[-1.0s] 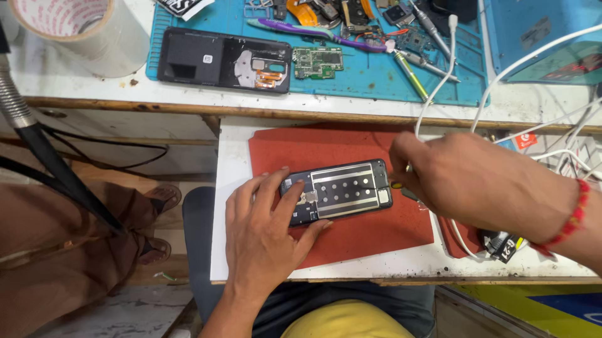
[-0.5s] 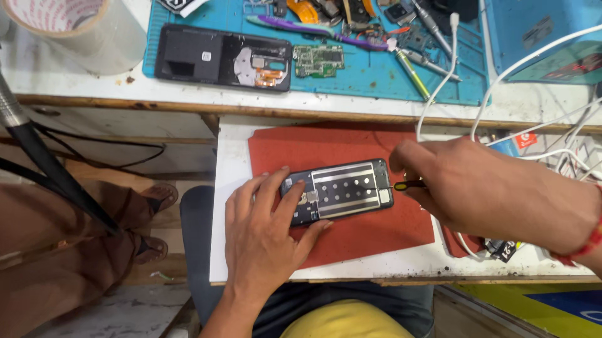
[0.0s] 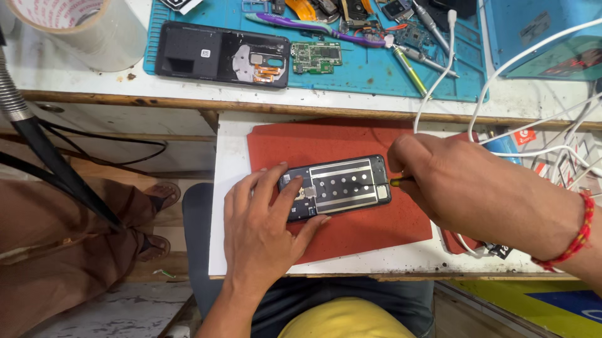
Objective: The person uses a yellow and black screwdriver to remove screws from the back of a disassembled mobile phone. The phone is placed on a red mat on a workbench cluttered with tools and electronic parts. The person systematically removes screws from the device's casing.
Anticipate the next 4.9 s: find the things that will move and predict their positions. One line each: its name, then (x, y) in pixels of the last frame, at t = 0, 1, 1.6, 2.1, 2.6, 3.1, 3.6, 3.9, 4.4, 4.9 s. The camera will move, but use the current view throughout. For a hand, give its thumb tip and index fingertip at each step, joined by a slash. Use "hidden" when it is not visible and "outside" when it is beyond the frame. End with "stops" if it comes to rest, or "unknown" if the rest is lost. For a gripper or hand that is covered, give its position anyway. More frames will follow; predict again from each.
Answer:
yellow and black screwdriver: (404, 181) hidden hidden hidden hidden hidden hidden hidden (446, 209) (453, 203)
right hand: (406, 189)/(411, 170) (250, 41)/(251, 38) (247, 41)/(255, 39) (370, 164)/(374, 161) (385, 206)/(388, 199) (393, 210)/(381, 197) (391, 209)/(380, 199) (389, 208)/(380, 198) (438, 201)/(480, 197) (445, 201)/(497, 208)

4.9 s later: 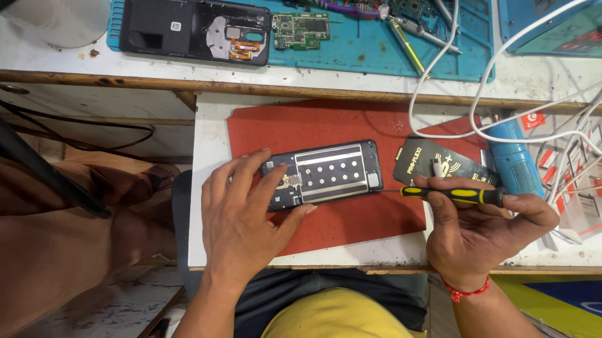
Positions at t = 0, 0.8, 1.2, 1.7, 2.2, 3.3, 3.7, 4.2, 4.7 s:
yellow and black screwdriver: (445, 194) (439, 194) (437, 194) (415, 212) (382, 199) (408, 193) (420, 191) (409, 194) (350, 206)
right hand: (437, 192)/(490, 200) (431, 194)/(488, 198) (431, 194)/(485, 198) (394, 211)/(453, 213) (407, 224)/(399, 202) (402, 207)/(406, 186) (405, 197)/(417, 187) (397, 203)/(408, 187) (348, 202)/(352, 183)

